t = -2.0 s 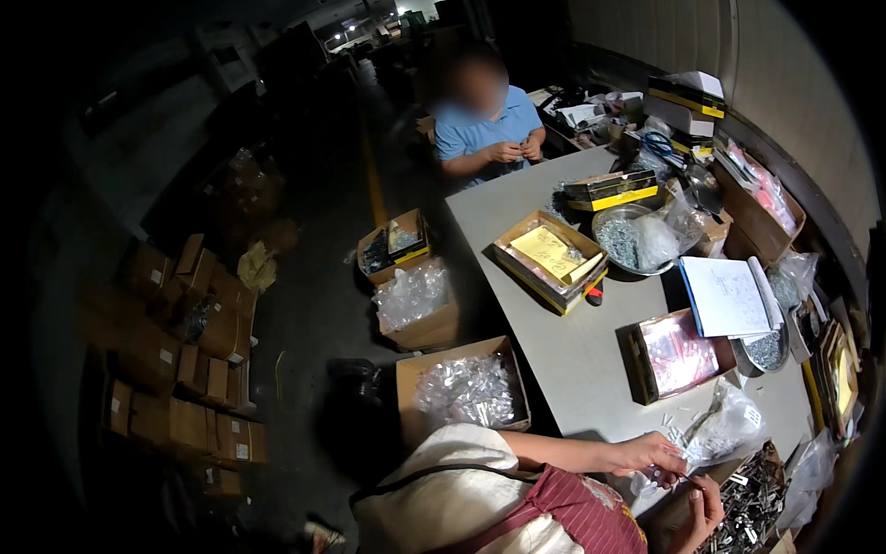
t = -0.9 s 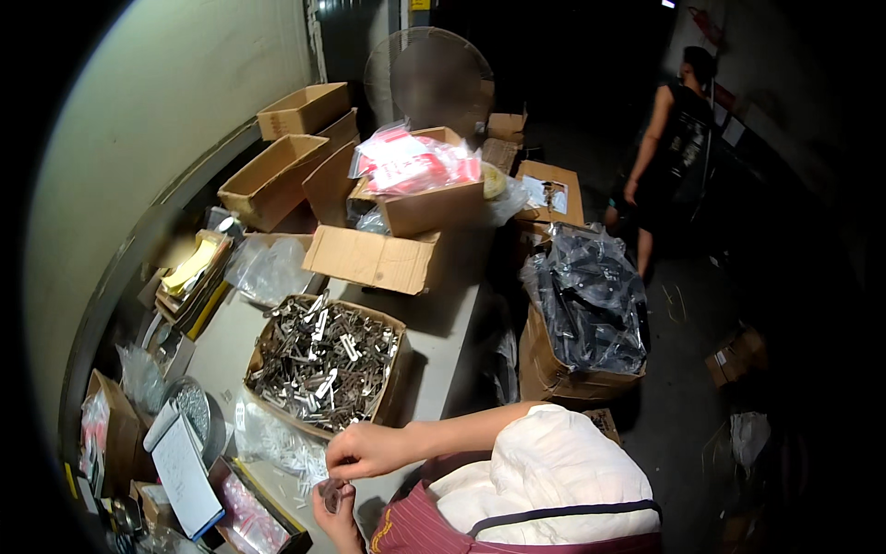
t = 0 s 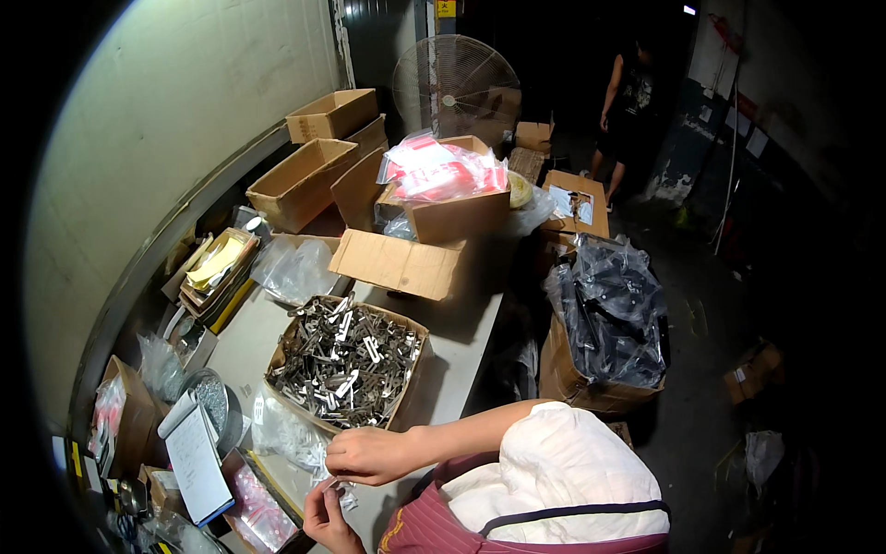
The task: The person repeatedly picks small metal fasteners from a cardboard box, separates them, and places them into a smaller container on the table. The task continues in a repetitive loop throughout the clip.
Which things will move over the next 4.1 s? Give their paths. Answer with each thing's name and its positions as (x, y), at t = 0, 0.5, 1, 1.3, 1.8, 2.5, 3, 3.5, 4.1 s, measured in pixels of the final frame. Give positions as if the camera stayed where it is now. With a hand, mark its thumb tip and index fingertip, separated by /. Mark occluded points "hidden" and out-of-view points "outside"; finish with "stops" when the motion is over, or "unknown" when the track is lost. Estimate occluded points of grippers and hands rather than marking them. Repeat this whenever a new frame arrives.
small clear zip bag: (342, 494) (335, 510) (304, 542) outside hidden hidden hidden hidden hidden
small clear zip bag: hidden hidden hidden hidden hidden (336, 522) (353, 539) (349, 528) (350, 502)
white plastic wall plugs: hidden hidden hidden hidden hidden hidden hidden (347, 473) (344, 494)
left hand: (327, 492)/(326, 483) (329, 509)/(330, 509) (291, 552)/(292, 543) outside outside (337, 536)/(303, 518) (343, 536)/(340, 539) (348, 526)/(341, 529) (361, 504)/(340, 499)
right hand: (343, 481)/(342, 469) (344, 508)/(338, 496) (296, 524)/(303, 516) (272, 505)/(255, 494) (275, 511)/(269, 511) (324, 507)/(316, 503) (352, 483)/(344, 472) (349, 474)/(340, 469) (360, 486)/(337, 489)

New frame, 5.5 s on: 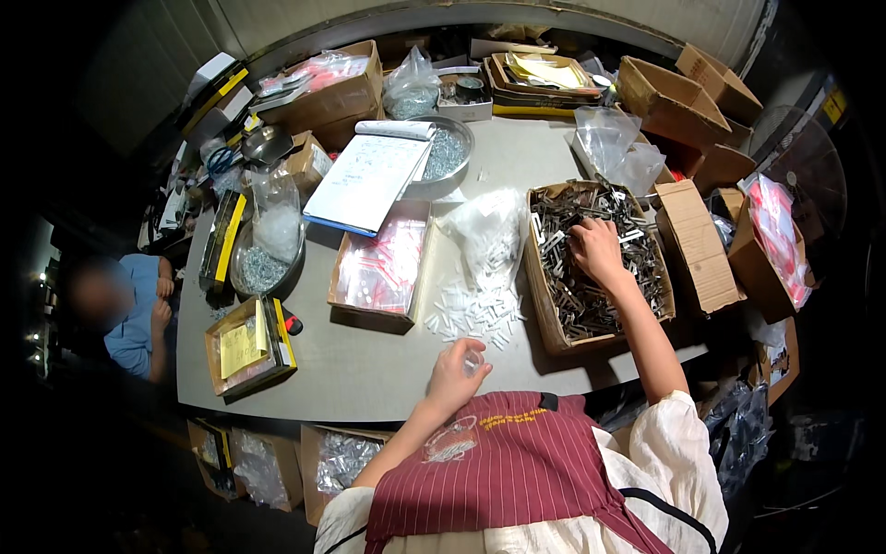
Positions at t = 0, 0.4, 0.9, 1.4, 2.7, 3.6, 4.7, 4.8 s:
small clear zip bag: (472, 363) (473, 359) (476, 334) (480, 335) (442, 352) (426, 351) stops
left hand: (487, 366)/(478, 349) (480, 364)/(473, 349) (484, 340)/(475, 327) (485, 338)/(492, 327) (446, 348)/(450, 343) (428, 343)/(433, 337) (436, 351)/(437, 336) (430, 351)/(428, 338)
right hand: (574, 241)/(574, 235) (603, 239)/(600, 226) (580, 251)/(587, 245) (528, 313)/(521, 303) (564, 223)/(562, 218) (611, 214)/(608, 197) (477, 312)/(474, 303) (470, 318)/(467, 312)

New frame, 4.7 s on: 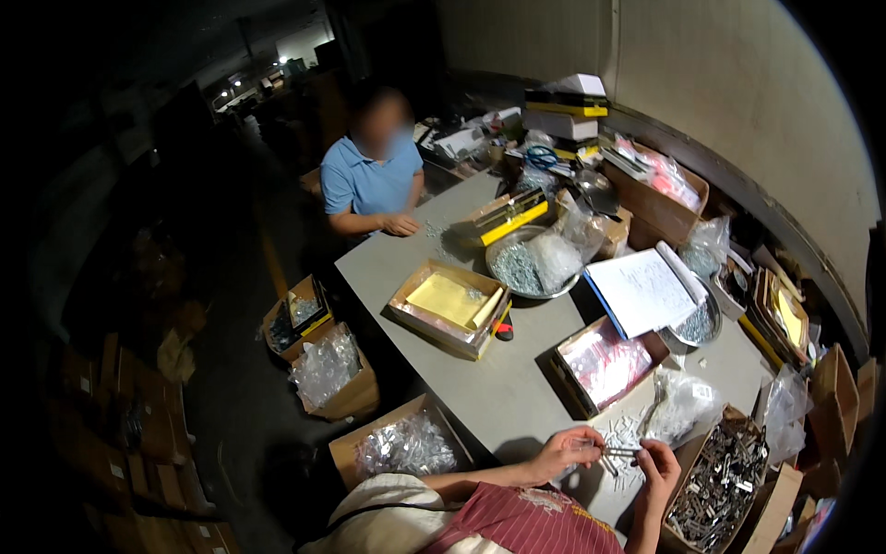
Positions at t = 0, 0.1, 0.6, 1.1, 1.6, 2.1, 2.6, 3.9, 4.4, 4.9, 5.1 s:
small clear zip bag: (581, 450) (583, 446) (578, 434) (582, 448) (594, 469) (616, 458) (615, 460) (488, 434) hidden hidden hidden
small clear zip bag: hidden hidden hidden hidden hidden hidden hidden hidden hidden (607, 388) (620, 414)
flat metal brackets: (622, 452) (617, 448) (610, 449) (619, 451) (599, 468) (619, 466) (612, 473) hidden hidden hidden hidden
left hand: (596, 453)/(602, 444) (592, 449)/(597, 440) (590, 442)/(596, 431) (594, 464)/(600, 451) (602, 483)/(613, 467) (615, 470)/(629, 455) (630, 433)/(630, 433) (513, 401)/(515, 407) (526, 436)/(518, 445) (595, 393)/(609, 368) (611, 414)/(628, 388)
right hand: (642, 453)/(644, 445) (633, 452)/(634, 447) (623, 461)/(619, 453) (634, 464)/(626, 469) (612, 469)/(611, 477) (636, 463)/(641, 454) (643, 453)/(644, 448) (607, 385)/(609, 369) (598, 370)/(608, 371) (630, 400)/(625, 383) (626, 425)/(635, 408)

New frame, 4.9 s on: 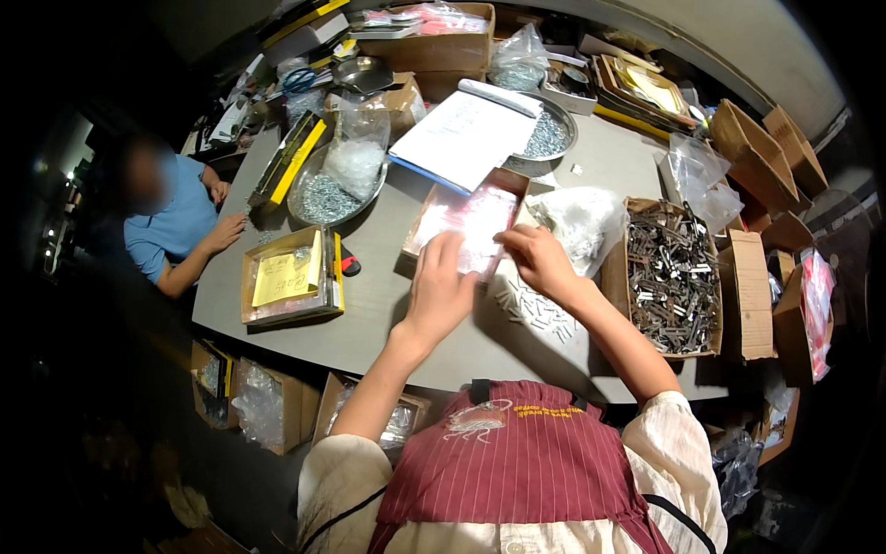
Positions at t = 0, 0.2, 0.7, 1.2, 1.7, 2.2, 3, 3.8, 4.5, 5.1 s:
small clear zip bag: (482, 255) (511, 275) (517, 329) (535, 337) (559, 348) (560, 343) (548, 346) (566, 331) (572, 335) (539, 341)
flat metal brackets: hidden hidden hidden hidden hidden hidden (675, 297) (638, 294) (580, 330) (534, 349)
left hand: (469, 270)/(465, 236) (502, 280)/(501, 244) (517, 319)/(508, 320) (533, 344)/(526, 332) (550, 357)/(565, 330) (566, 348)/(564, 340) (558, 352)/(554, 343) (578, 335)/(573, 320) (588, 343)/(589, 328) (536, 308)/(535, 311)
right hand: (514, 253)/(498, 240) (526, 281)/(523, 260) (558, 335)/(569, 326) (566, 333)/(572, 326) (581, 377)/(564, 355) (647, 306)/(645, 289) (677, 295)/(675, 289) (642, 302)/(640, 285) (601, 337)/(595, 322) (551, 318)/(557, 307)

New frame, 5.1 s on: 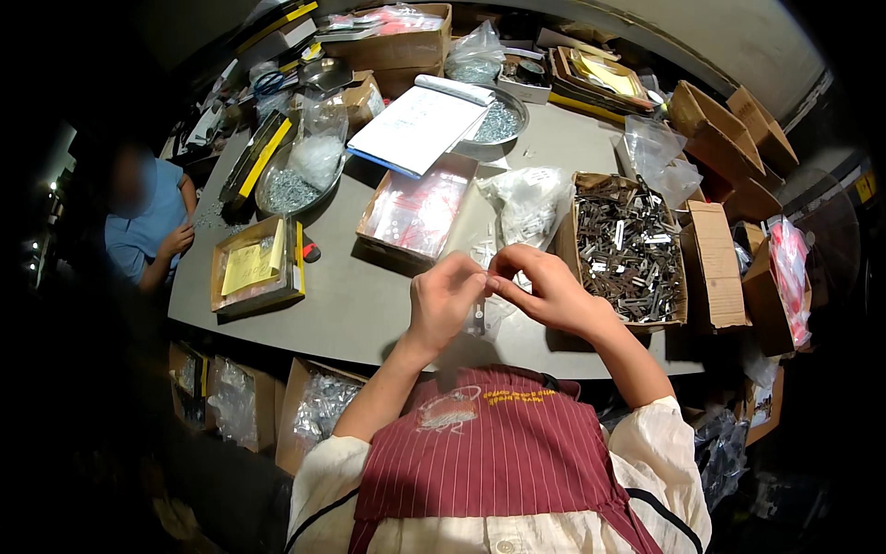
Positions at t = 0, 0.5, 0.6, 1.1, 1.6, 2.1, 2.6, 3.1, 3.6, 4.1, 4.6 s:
small clear zip bag: (483, 307) (367, 328) (327, 352) hidden hidden hidden hidden hidden hidden hidden hidden
small clear zip bag: hidden hidden hidden (429, 209) (448, 278) (475, 312) (501, 309) (524, 324) (513, 316) (522, 313) (503, 316)
flat metal brackets: hidden hidden hidden hidden hidden hidden hidden hidden hidden (673, 260) (667, 287)
white plastic wall plugs: hidden hidden hidden hidden hidden (525, 302) (508, 305) hidden hidden hidden hidden
left hand: (478, 275)/(478, 278) (345, 298)/(349, 303) (326, 317)/(334, 327) (352, 302)/(359, 302) (447, 273)/(448, 269) (481, 316)/(470, 309) (495, 320)/(498, 301) (523, 318)/(530, 298) (521, 319)/(521, 311) (534, 316)/(529, 309) (514, 322)/(510, 314)
right hand: (493, 282)/(500, 273) (427, 274)/(432, 269) (424, 248)/(430, 243) (428, 209)/(424, 203) (502, 271)/(504, 261) (525, 307)/(533, 300) (532, 321)/(522, 300) (541, 364)/(522, 330) (660, 264)/(664, 256) (675, 263)/(677, 258) (677, 284)/(674, 280)

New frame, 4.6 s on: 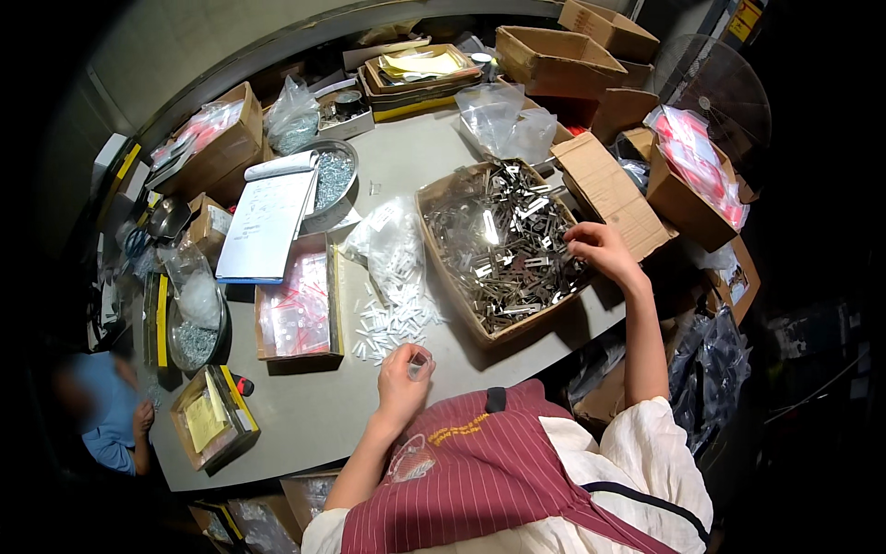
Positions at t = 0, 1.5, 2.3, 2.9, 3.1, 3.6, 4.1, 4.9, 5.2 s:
small clear zip bag: (418, 364) (433, 359) (361, 375) (284, 441) (315, 500) hidden hidden hidden hidden
small clear zip bag: hidden hidden hidden hidden hidden (307, 359) (355, 374) (395, 374) (416, 379)
flat metal brackets: (568, 247) (428, 356) hidden hidden hidden hidden hidden hidden hidden
left hand: (431, 364)/(424, 359) (446, 353)/(439, 335) (352, 367)/(353, 368) (267, 434)/(275, 434) (283, 452)/(300, 459) (292, 387)/(281, 376) (359, 377)/(359, 378) (395, 383)/(386, 362) (419, 373)/(406, 350)
right hand: (576, 239)/(572, 236) (441, 346)/(429, 329) (368, 373)/(364, 357) (322, 386)/(327, 379) (300, 316)/(306, 298) (337, 354)/(309, 348) (418, 345)/(418, 332) (421, 378)/(395, 370) (453, 404)/(419, 385)

